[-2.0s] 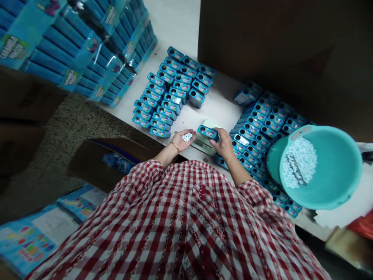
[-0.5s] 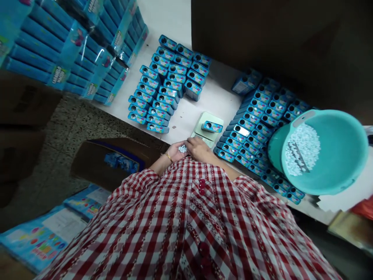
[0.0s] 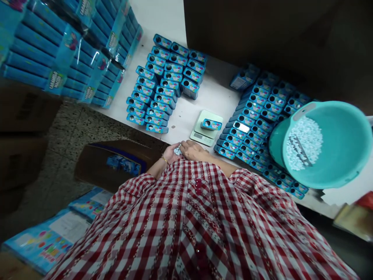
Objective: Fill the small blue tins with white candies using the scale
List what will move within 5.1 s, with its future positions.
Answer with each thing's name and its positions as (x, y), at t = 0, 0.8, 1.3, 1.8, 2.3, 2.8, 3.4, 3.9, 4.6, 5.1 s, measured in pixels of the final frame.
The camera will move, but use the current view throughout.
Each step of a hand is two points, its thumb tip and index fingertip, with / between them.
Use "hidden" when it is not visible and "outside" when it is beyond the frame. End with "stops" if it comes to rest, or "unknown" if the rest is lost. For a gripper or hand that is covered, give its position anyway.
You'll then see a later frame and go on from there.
small blue tin: (212, 124) (211, 125) (188, 93) stops
small blue tin: (239, 81) (239, 81) (239, 81) (238, 80) (206, 122) stops
handful of white candies: (177, 152) (181, 142) (174, 141) (176, 140) (182, 140) (179, 153) (183, 150) (190, 136) (179, 151) (185, 145)
left hand: (180, 144)/(186, 142) (183, 138)/(186, 136) (177, 136)/(178, 133) (178, 135)/(179, 132) (184, 137)/(187, 133) (183, 147)/(185, 145) (189, 145)/(190, 143) (194, 131)/(197, 128) (182, 143)/(188, 141) (188, 138)/(193, 136)
right hand: (183, 150)/(181, 149) (215, 130)/(216, 120) (192, 98)/(190, 93) (241, 84)/(237, 84) (204, 130)/(201, 128) (186, 149)/(184, 149) (190, 146)/(188, 146) (206, 125)/(203, 122) (185, 150)/(183, 150) (195, 140)/(191, 139)

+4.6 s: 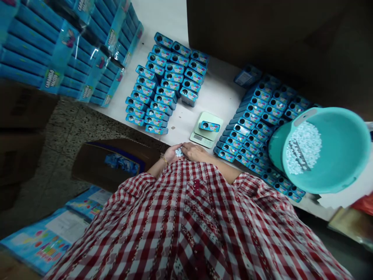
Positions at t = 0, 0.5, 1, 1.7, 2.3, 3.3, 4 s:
small blue tin: (209, 127) (209, 127) (209, 127) (209, 127) (209, 127) (209, 126) (185, 101)
handful of white candies: (178, 152) (184, 147) (182, 146) (176, 148) (181, 145) (179, 146) (183, 153)
left hand: (182, 145)/(188, 143) (187, 140)/(193, 138) (185, 139)/(191, 137) (179, 141)/(185, 137) (184, 138)/(191, 134) (180, 139)/(187, 137) (185, 144)/(194, 142)
right hand: (184, 152)/(182, 152) (195, 142)/(190, 142) (210, 128)/(205, 126) (226, 133)/(224, 131) (207, 128)/(205, 127) (217, 131)/(213, 129) (188, 154)/(183, 152)

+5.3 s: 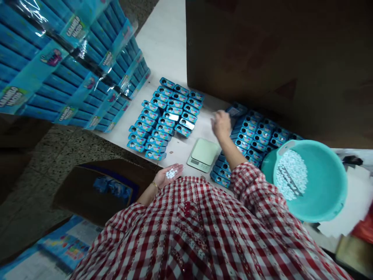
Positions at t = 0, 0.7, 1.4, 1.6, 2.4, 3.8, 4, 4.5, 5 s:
small blue tin: (235, 111) (203, 149) (204, 154) (204, 154) (204, 154) (203, 154) (204, 154) (188, 142) (178, 138)
handful of white candies: (171, 173) (179, 168) (175, 177) (174, 179) (182, 170) (177, 170) (179, 169) (171, 172) (170, 170)
left hand: (172, 167)/(178, 162) (179, 160)/(186, 159) unknown
right hand: (211, 120)/(211, 116) (207, 154)/(206, 145) (176, 181)/(173, 179) (178, 180)/(175, 179) (201, 152)/(197, 151) (207, 152)/(204, 150) (195, 162)/(191, 160) (189, 148)/(189, 141) (218, 179)/(217, 174)

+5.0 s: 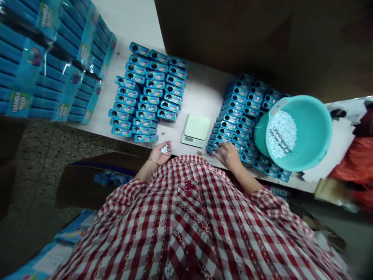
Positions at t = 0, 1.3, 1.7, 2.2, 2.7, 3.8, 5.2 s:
small blue tin: (214, 151) (199, 130) (199, 130) (199, 130) (199, 130) (191, 138) (198, 129)
handful of white candies: (164, 149) (161, 150) (163, 150) (172, 153) (172, 153) (178, 138) hidden
left hand: (167, 143)/(170, 142) (163, 144)/(167, 141) (165, 145)/(168, 141) (176, 150)/(178, 145) (176, 150)/(177, 147) (177, 129)/(184, 128) (178, 157)/(179, 152)
right hand: (214, 150)/(213, 146) (211, 141)/(214, 132) (210, 139)/(213, 129) (186, 153)/(184, 148) (204, 138)/(209, 127) (196, 144)/(193, 133) (176, 157)/(173, 155)

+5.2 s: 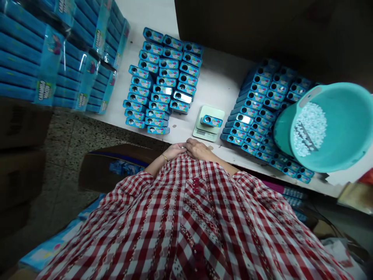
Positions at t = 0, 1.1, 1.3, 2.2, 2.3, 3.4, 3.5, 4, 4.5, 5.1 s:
small blue tin: (212, 121) (191, 120) (176, 116) hidden hidden hidden hidden hidden hidden hidden
small blue tin: (231, 139) (231, 139) (231, 139) (212, 128) (213, 127) (215, 126) stops
handful of white candies: hidden (175, 145) (173, 144) (183, 148) (186, 149) (196, 146) (199, 145) (206, 124) (194, 129) (181, 134)
left hand: (190, 150)/(191, 145) (178, 143)/(179, 138) (176, 141)/(176, 136) (186, 145)/(186, 142) (188, 146)/(188, 142) (198, 145)/(199, 140) (203, 142)/(204, 137) (212, 127)/(215, 122) (211, 125)/(215, 122) (185, 127)/(186, 126)
right hand: (188, 150)/(184, 148) (195, 125)/(195, 119) (183, 121)/(180, 115) (213, 128)/(210, 128) (212, 126)/(208, 126) (211, 142)/(208, 133) (204, 144)/(200, 136) (211, 127)/(207, 124) (222, 126)/(217, 123) (226, 123)/(222, 121)

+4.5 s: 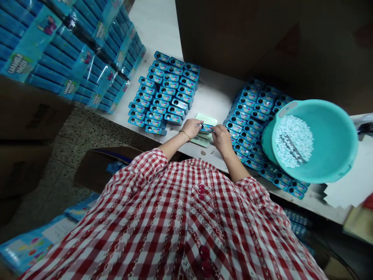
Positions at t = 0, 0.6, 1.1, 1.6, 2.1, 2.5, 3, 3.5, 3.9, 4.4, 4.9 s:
small blue tin: (207, 128) (205, 128) (203, 128) (202, 127) (200, 128) (167, 123) stops
small blue tin: (227, 140) (227, 140) (227, 140) (227, 140) (227, 140) (227, 140) (223, 140) (202, 128) stops
handful of white candies: (186, 130) (174, 134) (170, 148) hidden hidden hidden hidden (176, 148) (173, 147) hidden hidden
left hand: (202, 129)/(206, 126) (178, 129)/(179, 127) (172, 145)/(173, 140) (192, 130)/(192, 130) (182, 128)/(181, 127) (170, 136)/(170, 134) (187, 143)/(185, 143) (179, 143)/(181, 142) (177, 146)/(177, 141) (184, 138)/(185, 135) (193, 130)/(198, 129)
right hand: (212, 130)/(208, 128) (215, 128)/(212, 126) (205, 134)/(207, 122) (207, 133)/(207, 125) (201, 133)/(202, 125) (179, 131)/(179, 124) (224, 143)/(222, 142) (203, 132)/(203, 128) (223, 134)/(222, 131) (215, 133)/(214, 127) (210, 135)/(211, 124)

